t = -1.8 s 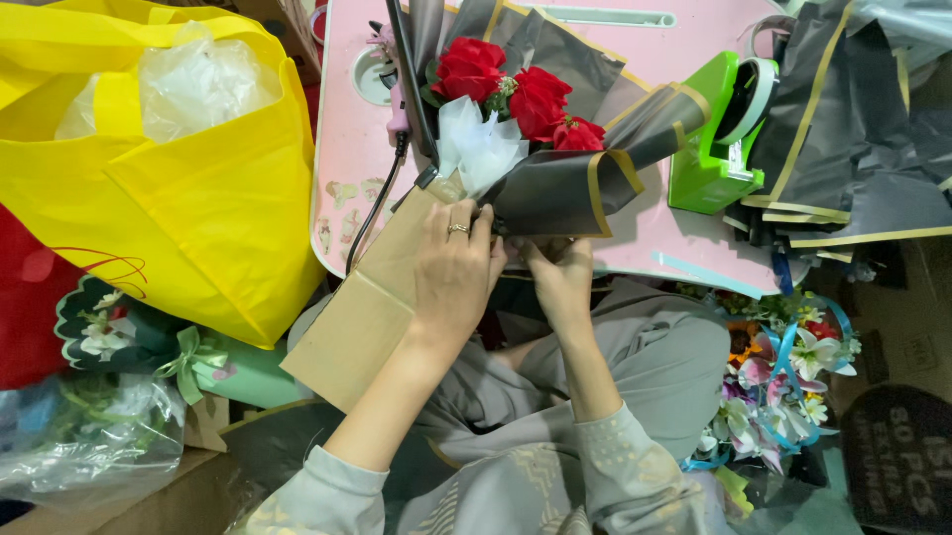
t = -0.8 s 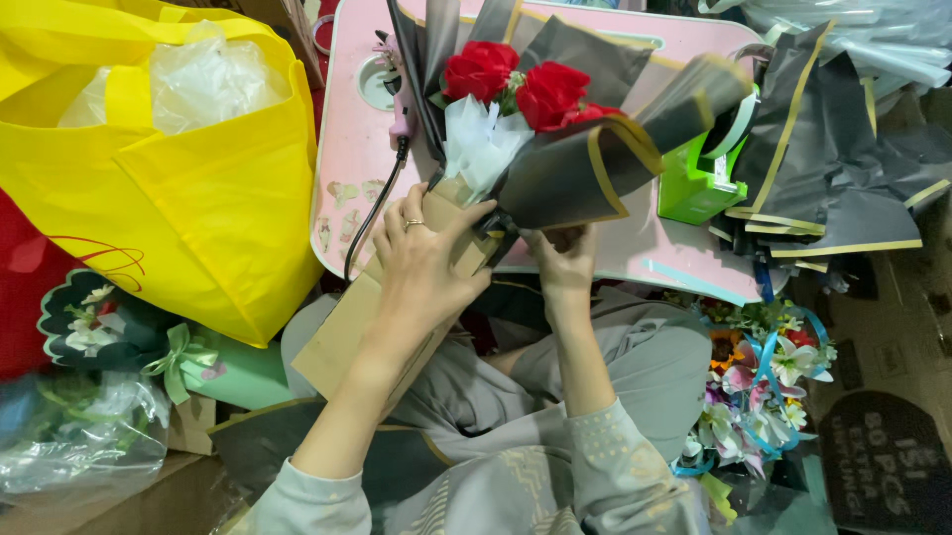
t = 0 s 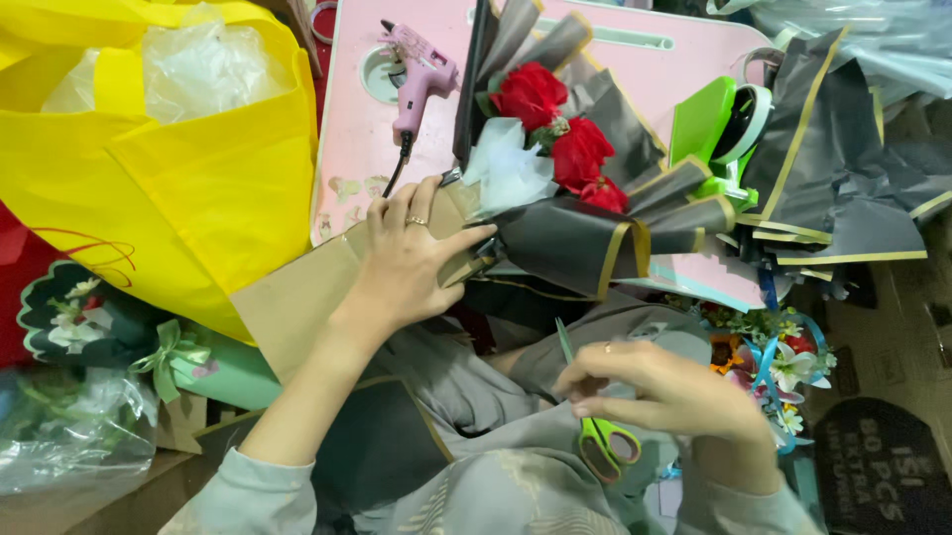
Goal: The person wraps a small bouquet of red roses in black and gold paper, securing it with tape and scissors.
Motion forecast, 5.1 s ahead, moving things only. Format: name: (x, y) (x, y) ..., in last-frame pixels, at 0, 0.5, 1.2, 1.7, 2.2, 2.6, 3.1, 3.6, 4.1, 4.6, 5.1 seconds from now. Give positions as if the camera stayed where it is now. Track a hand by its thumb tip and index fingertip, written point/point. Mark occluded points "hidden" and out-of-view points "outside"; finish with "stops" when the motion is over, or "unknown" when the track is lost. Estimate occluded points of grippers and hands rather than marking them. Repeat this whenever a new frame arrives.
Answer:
left hand: (457, 283)/(483, 230) (465, 295)/(489, 241) (464, 295)/(487, 240) (467, 297)/(493, 240) (471, 292)/(490, 248) (471, 295)/(488, 249) (471, 295)/(482, 253) (468, 295)/(486, 247) (469, 296)/(486, 251) (467, 295)/(492, 245) (469, 296)/(483, 253)
right hand: (572, 407)/(560, 398) (504, 217)/(483, 207) (501, 215)/(488, 215) (490, 221)/(488, 220) (483, 228)/(489, 232) (483, 233)/(494, 239) (486, 241)/(490, 247) (481, 239)/(490, 239) (489, 229)/(497, 231) (512, 229)/(507, 223) (489, 246)/(490, 242)

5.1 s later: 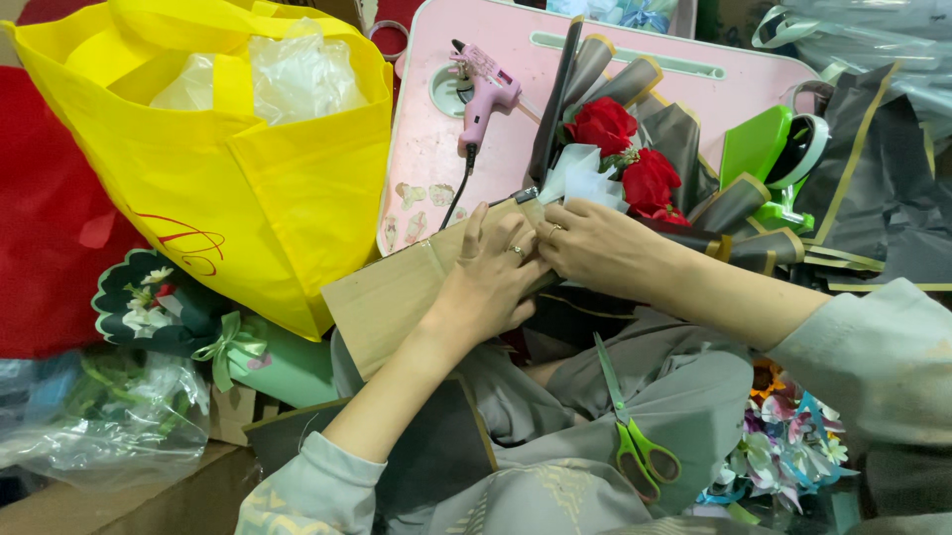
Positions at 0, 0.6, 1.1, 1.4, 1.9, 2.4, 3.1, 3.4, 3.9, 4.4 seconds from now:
left hand: (527, 300)/(545, 259) (527, 300)/(552, 256) (528, 299)/(556, 253) (526, 299)/(559, 249) (540, 303)/(563, 229) (564, 286)/(570, 233) stops
right hand: (553, 252)/(553, 248) (554, 234)/(558, 231) (555, 214)/(551, 217) (555, 213)/(542, 205) (557, 207)/(554, 185) (699, 300)/(718, 264) (636, 269)/(622, 246) (616, 278)/(628, 240) (643, 239)/(625, 245) (663, 269)/(677, 271)

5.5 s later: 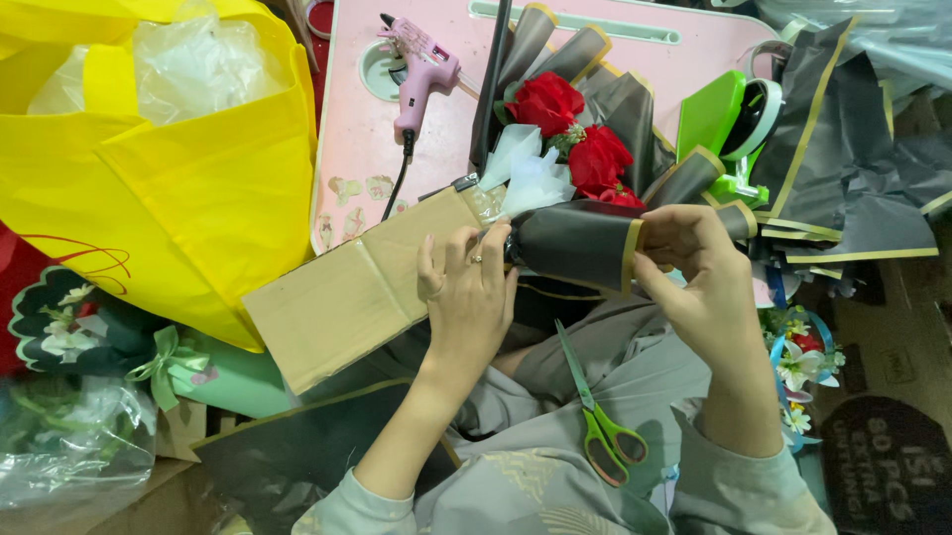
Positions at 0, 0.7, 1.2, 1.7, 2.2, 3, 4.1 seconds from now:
red rose bouquet with black and gold wrap and cardboard base: (519, 186) (518, 187) (519, 188) (522, 186) (522, 186) (524, 186) (476, 187)
left hand: (510, 272)/(505, 229) (507, 274)/(504, 230) (505, 273)/(505, 230) (510, 269)/(504, 231) (511, 266)/(508, 231) (514, 269)/(508, 229) (432, 296)/(439, 215)
right hand: (634, 259)/(647, 214) (584, 233)/(550, 217) (593, 230)/(555, 215) (658, 237)/(639, 245) (656, 227)/(642, 221) (653, 215)/(648, 215) (768, 192)/(782, 173)

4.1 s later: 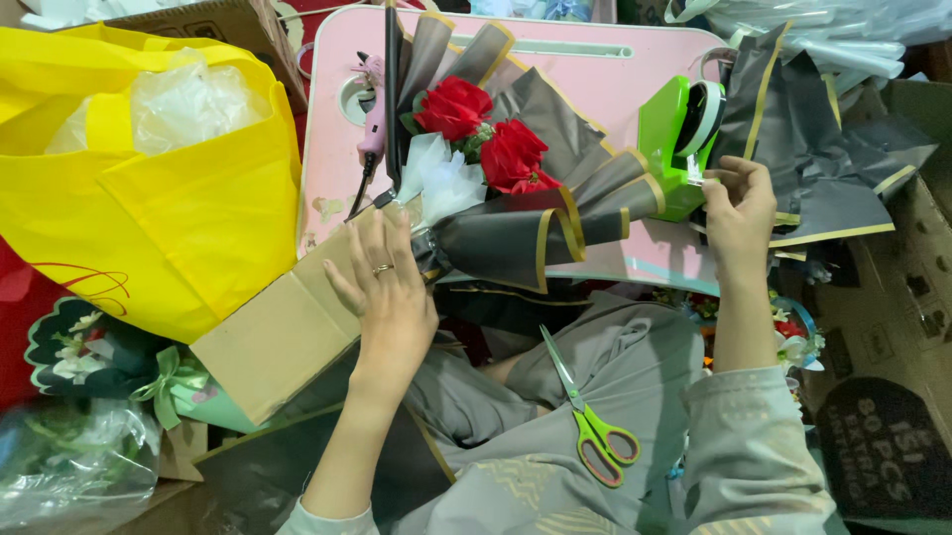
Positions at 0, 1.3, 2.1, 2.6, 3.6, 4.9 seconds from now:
red rose bouquet with black and gold wrap and cardboard base: (439, 193) (405, 183) (405, 183) (405, 183) (403, 188) (348, 160)
strip of clear tape: hidden (702, 139) (698, 275) (679, 294) (462, 273) (487, 286)
left hand: (404, 296)/(401, 218) (465, 294)/(443, 244) (712, 192)/(696, 209) (712, 222)/(694, 240) (410, 214)/(379, 225) (381, 267)/(313, 194)
right hand: (712, 180)/(723, 162) (704, 139)/(734, 123) (681, 348)/(699, 334) (657, 360)/(664, 345) (507, 311)/(509, 290) (516, 298)/(525, 278)

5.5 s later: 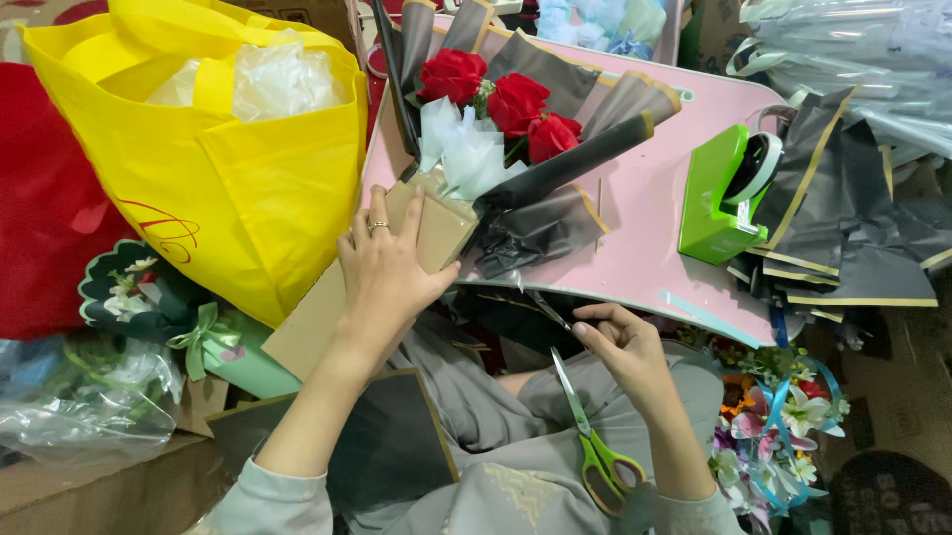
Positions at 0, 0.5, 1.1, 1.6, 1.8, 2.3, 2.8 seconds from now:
red rose bouquet with black and gold wrap and cardboard base: (454, 171) (468, 185) (469, 189) (458, 185) (462, 183) stops
strip of clear tape: (544, 305) (546, 316) (544, 327) hidden hidden hidden hidden
left hand: (458, 271)/(419, 187) (497, 303)/(495, 249) (468, 253)/(462, 245) (457, 243)/(448, 241) stops
right hand: (578, 327)/(575, 312) (591, 344)/(584, 330) (574, 359)/(573, 341) (644, 352)/(642, 341) (687, 313)/(687, 301) (691, 278)/(695, 269) (727, 229)/(732, 241)

